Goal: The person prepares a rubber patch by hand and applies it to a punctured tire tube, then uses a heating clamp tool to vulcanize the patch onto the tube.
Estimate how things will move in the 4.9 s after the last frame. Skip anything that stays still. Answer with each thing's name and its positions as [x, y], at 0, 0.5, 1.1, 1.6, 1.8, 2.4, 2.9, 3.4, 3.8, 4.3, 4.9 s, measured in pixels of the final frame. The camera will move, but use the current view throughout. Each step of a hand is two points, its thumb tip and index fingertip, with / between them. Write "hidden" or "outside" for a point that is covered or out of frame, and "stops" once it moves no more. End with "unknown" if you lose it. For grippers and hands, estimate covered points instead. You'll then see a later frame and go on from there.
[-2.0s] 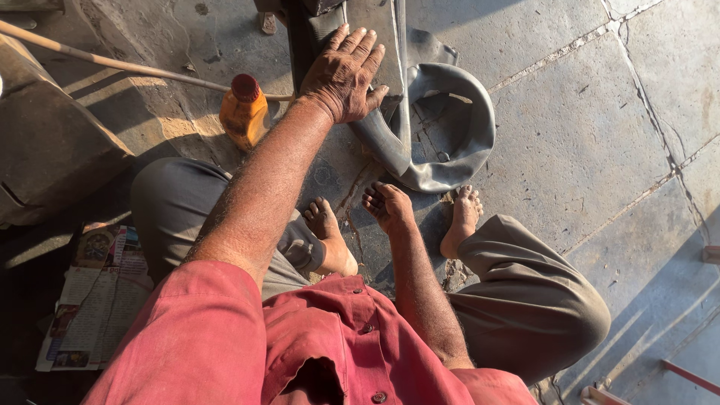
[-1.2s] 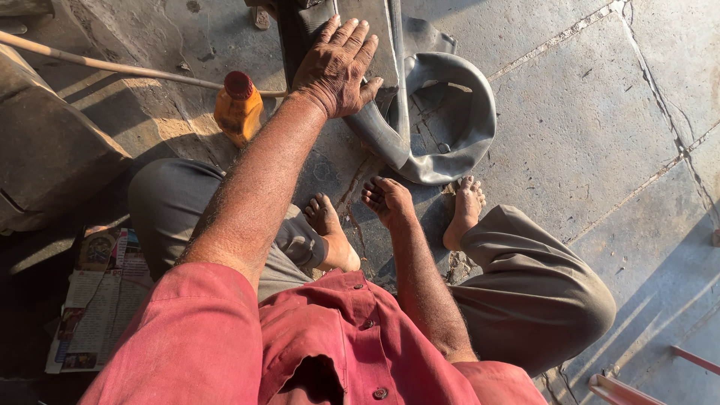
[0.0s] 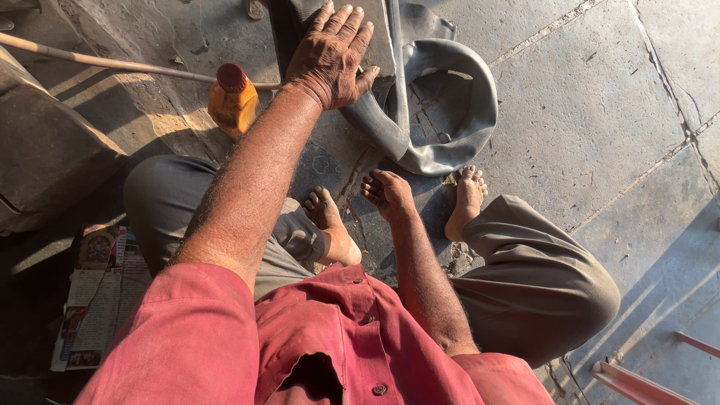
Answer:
right hand: [377, 170]/[373, 173] [376, 170]/[372, 173] [376, 171]/[371, 173] [375, 171]/[371, 174] [375, 172]/[371, 174] [375, 172]/[371, 175] [375, 172]/[371, 175] [374, 173]/[370, 176] [373, 175]/[369, 177] [333, 218]/[336, 213] [334, 200]/[327, 199]

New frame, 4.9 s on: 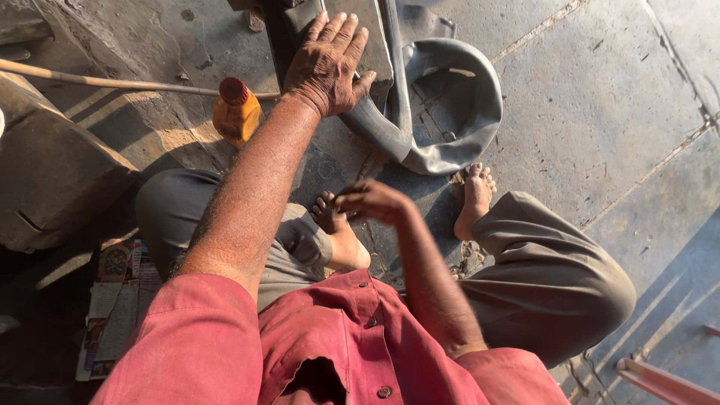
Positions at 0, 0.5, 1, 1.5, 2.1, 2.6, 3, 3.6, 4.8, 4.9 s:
grey rubber inner tube: [404, 114] [419, 106] [415, 112] [419, 118] [411, 116] [412, 112] [409, 108] stops
left hand: [374, 72]/[362, 25] [375, 71]/[366, 23] [371, 66]/[365, 33] [367, 67]/[357, 50] [372, 67]/[356, 53] [379, 70]/[371, 28] stops
right hand: [342, 204]/[336, 202] [394, 133]/[399, 116] [389, 136]/[379, 130] [374, 135]/[374, 140] [372, 129]/[377, 135] [362, 105]/[370, 117] [364, 117]/[371, 129] stops

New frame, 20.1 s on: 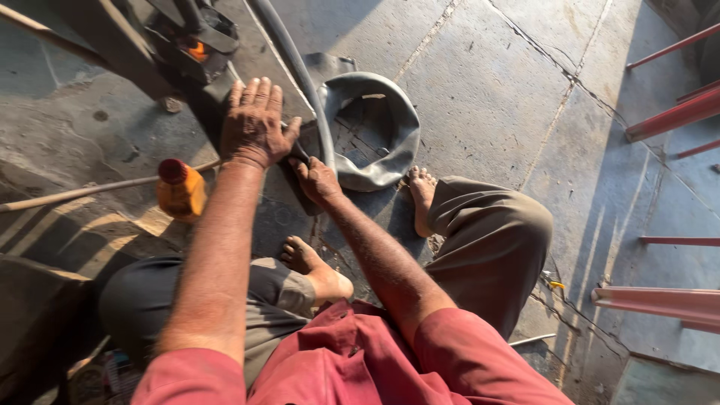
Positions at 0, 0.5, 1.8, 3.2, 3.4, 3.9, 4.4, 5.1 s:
grey rubber inner tube: [326, 138] [314, 146] [339, 128] [369, 118] [363, 115] [338, 112] [327, 129] [318, 132]
left hand: [297, 117]/[274, 83] [294, 118]/[274, 89] [292, 110]/[273, 81] [291, 120]/[272, 87] [292, 117]/[269, 86] [287, 114]/[263, 80] [255, 101]/[250, 87] [248, 173]/[253, 178]
right hand: [294, 161]/[304, 167] [295, 166]/[304, 170] [305, 172]/[316, 170] [292, 166]/[296, 180] [288, 165]/[295, 175] [297, 152]/[302, 157] [288, 157]/[298, 163] [294, 172]/[281, 179]

